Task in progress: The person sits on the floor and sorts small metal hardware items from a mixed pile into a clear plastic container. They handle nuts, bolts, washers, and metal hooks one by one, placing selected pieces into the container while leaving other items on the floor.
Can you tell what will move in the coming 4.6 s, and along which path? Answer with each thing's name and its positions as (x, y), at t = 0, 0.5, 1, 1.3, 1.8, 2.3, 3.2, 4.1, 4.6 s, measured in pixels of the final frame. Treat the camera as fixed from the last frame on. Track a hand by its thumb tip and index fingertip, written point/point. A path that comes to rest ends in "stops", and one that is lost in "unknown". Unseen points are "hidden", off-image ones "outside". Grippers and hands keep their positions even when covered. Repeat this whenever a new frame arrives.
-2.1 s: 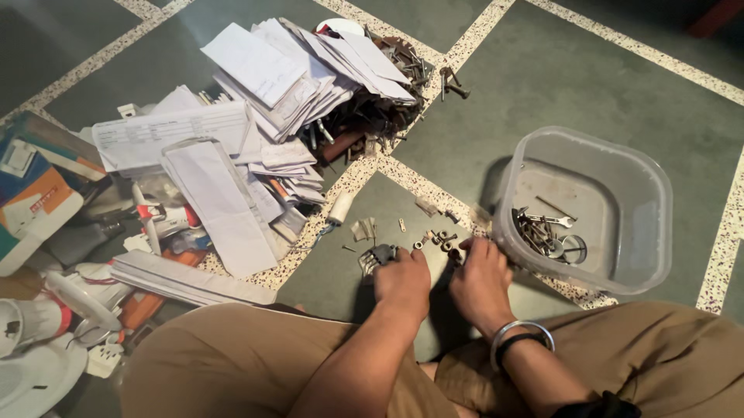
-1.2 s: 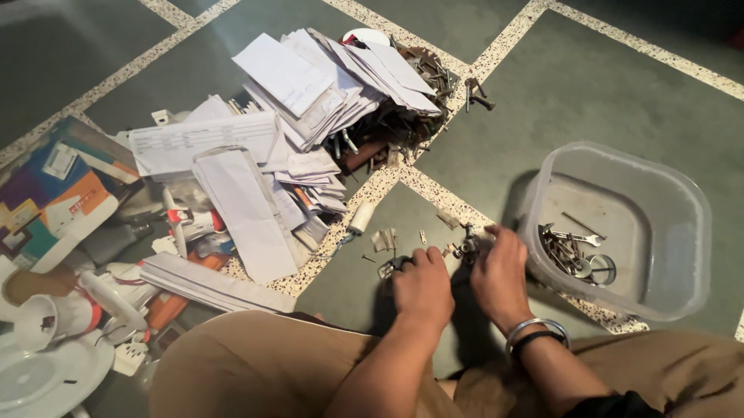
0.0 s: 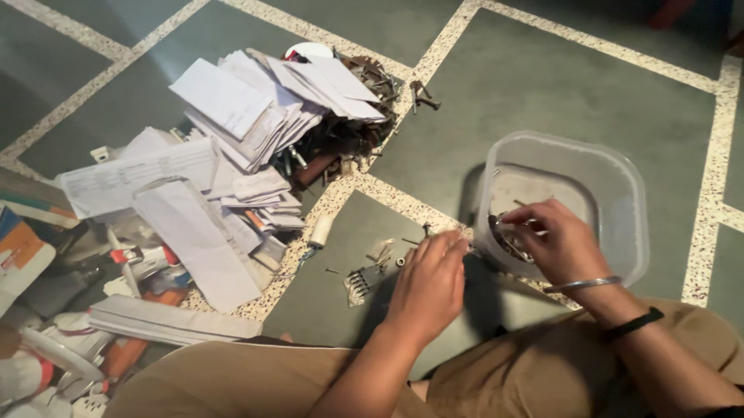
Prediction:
small clear packet of pins: (381, 250) (381, 250) (381, 250) (381, 250) (381, 250) (381, 250) (381, 250) (415, 251) (436, 254)
small brownish plastic packet: (418, 225) (418, 225) (418, 225) (436, 235) hidden hidden hidden hidden hidden
left hand: (459, 268)/(463, 244) (453, 280)/(465, 257) (431, 283)/(428, 264) (429, 279)/(428, 259) (517, 278)/(503, 266) (675, 366)/(606, 282) (386, 241)/(384, 225) (410, 279)/(412, 248) (422, 266)/(425, 250)
right hand: (517, 229)/(511, 220) (489, 243)/(484, 230) (464, 268)/(455, 245) (456, 263)/(443, 240) (540, 231)/(540, 205) (559, 147)/(550, 130) (490, 237)/(481, 228) (449, 275)/(436, 243) (447, 264)/(442, 251)

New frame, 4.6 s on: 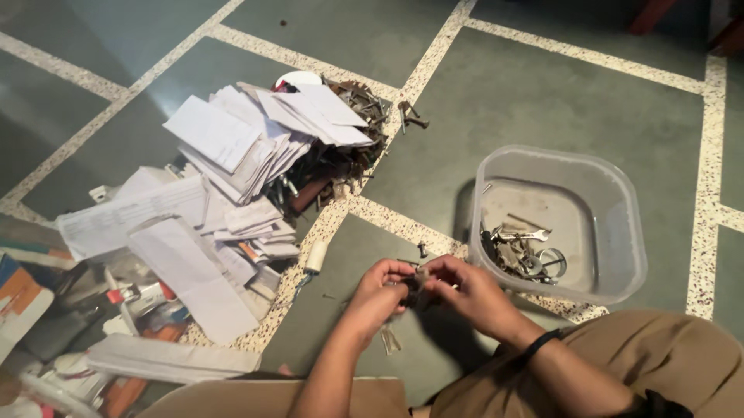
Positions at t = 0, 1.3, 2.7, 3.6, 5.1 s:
dark grey comb-shaped piece: (364, 307) (364, 307) (364, 307) hidden (422, 305)
small clear packet of pins: (420, 276) (417, 273) (425, 267) (447, 262) hidden
left hand: (407, 289)/(410, 272) (396, 276)/(383, 259) (417, 277)/(406, 273) (430, 282)/(436, 267) (412, 322)/(409, 286)
right hand: (431, 286)/(425, 273) (430, 281)/(429, 269) (437, 272)/(440, 264) (452, 272)/(460, 263) (461, 309)/(461, 275)

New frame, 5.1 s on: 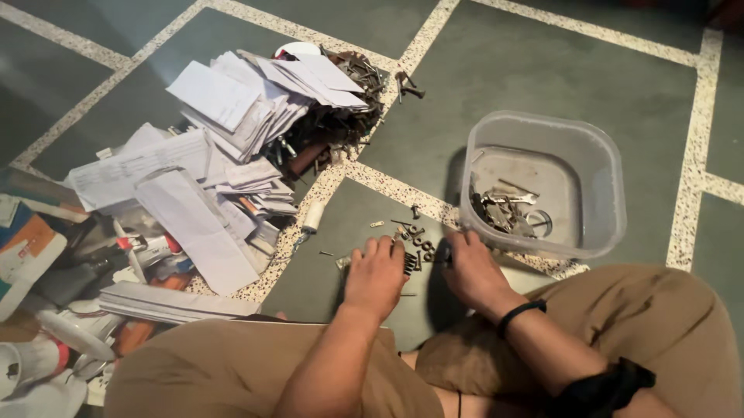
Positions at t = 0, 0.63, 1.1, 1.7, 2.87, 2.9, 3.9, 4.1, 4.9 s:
dark grey comb-shaped piece: (410, 262) (409, 247) (446, 214) (486, 206) hidden hidden hidden hidden hidden
small clear plastic pouch: (344, 262) (344, 262) (344, 262) (344, 262) hidden hidden (342, 247) (365, 246) (391, 238)
narrow clear plastic pouch: (381, 298) (381, 298) (381, 298) (381, 298) hidden hidden (357, 255) (375, 257) hidden
left hand: (401, 279)/(399, 246) (410, 269)/(396, 239) (436, 257)/(428, 209) (464, 280)/(475, 222) (372, 267)/(369, 253) (376, 267)/(374, 255) (350, 251)/(345, 237) (369, 253)/(371, 238) (412, 233)/(413, 229)
right hand: (449, 270)/(449, 237) (423, 261)/(418, 234) (451, 226)/(457, 199) (500, 205)/(503, 193) (412, 273)/(414, 266) (414, 268)/(416, 262) (433, 256)/(433, 250) (433, 258)/(431, 251) (419, 240)/(415, 240)

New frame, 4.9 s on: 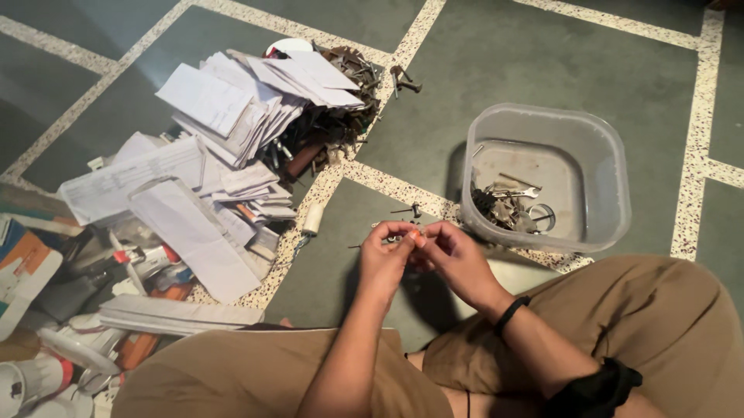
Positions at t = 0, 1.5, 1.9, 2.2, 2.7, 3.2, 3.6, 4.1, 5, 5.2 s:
handful of metal nuts and bolts: hidden (402, 230) (400, 234) (402, 234) (404, 240) (454, 210) (471, 212) (500, 226) stops
left hand: (413, 232)/(413, 227) (392, 247)/(389, 223) (396, 238)/(388, 231) (393, 236)/(385, 230) (400, 251)/(401, 241) (448, 213)/(455, 200) (453, 216)/(463, 203) (414, 268)/(428, 244) (489, 201)/(484, 180) (492, 215)/(498, 186)
right hand: (420, 239)/(416, 239) (411, 236)/(404, 208) (406, 232)/(410, 224) (412, 235)/(413, 223) (413, 244)/(417, 234) (474, 212)/(472, 199) (484, 231)/(483, 223) (451, 277)/(443, 262) (525, 187)/(529, 173) (523, 198)/(522, 181)

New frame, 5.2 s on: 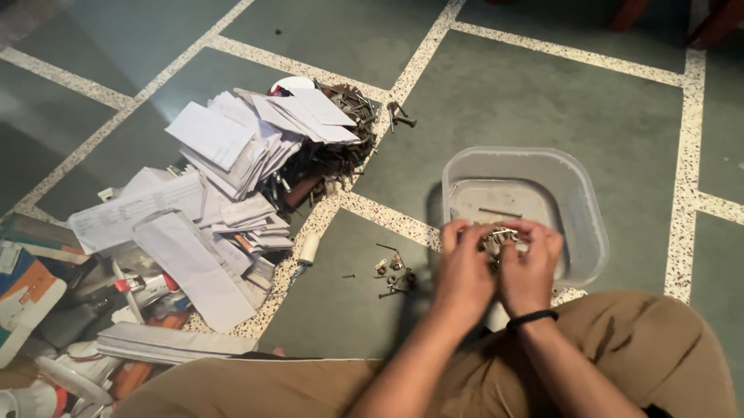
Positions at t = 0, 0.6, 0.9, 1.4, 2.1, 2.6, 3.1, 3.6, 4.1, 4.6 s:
left hand: (478, 256)/(484, 228) (359, 290)/(352, 273) (380, 301)/(370, 279) (398, 311)/(386, 287) (405, 306)/(399, 283) (402, 312)/(397, 292) (409, 281)/(415, 286) (380, 292)/(372, 286) (389, 292)/(385, 285) (386, 269)/(413, 292)
right hand: (509, 240)/(508, 223) (417, 304)/(399, 277) (422, 295)/(417, 280) (420, 288)/(422, 281) (420, 290)/(410, 275) (423, 287)/(416, 276) (416, 298)/(404, 282) (411, 294)/(407, 282) stops

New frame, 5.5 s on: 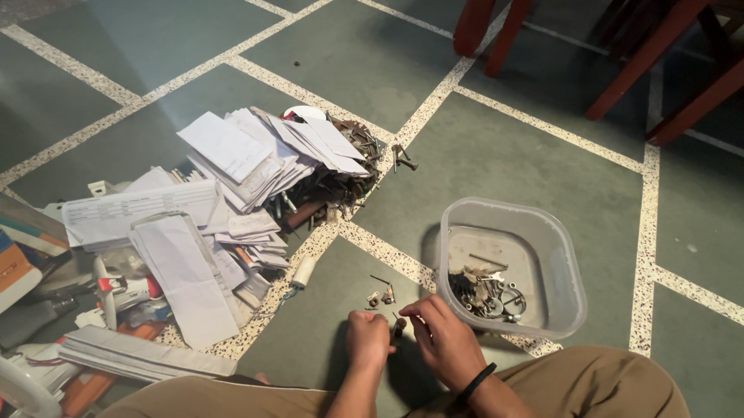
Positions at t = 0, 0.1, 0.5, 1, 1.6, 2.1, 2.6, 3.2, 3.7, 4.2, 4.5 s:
thin dark metal hex key: (380, 279) (380, 279) (380, 279) (380, 279) (380, 279) (380, 279) (380, 279) (380, 279) (381, 296) (384, 294) (385, 286)
left hand: (380, 317)/(376, 319) (379, 316)/(376, 318) (379, 322)/(372, 323) (426, 273)/(420, 268) (464, 279)/(467, 277) (404, 285)/(408, 286) (361, 331)/(366, 313) (363, 345)/(365, 317) (357, 334)/(360, 305) (356, 325)/(360, 303) (366, 320)/(360, 298)
right hand: (417, 325)/(405, 311) (416, 326)/(405, 313) (416, 325)/(408, 315) (537, 270)/(524, 262) (529, 293)/(520, 290) (520, 290)/(507, 280) (393, 322)/(389, 304) (388, 304)/(388, 299) (390, 297)/(389, 286) (385, 306)/(391, 297) (389, 294)/(396, 286)

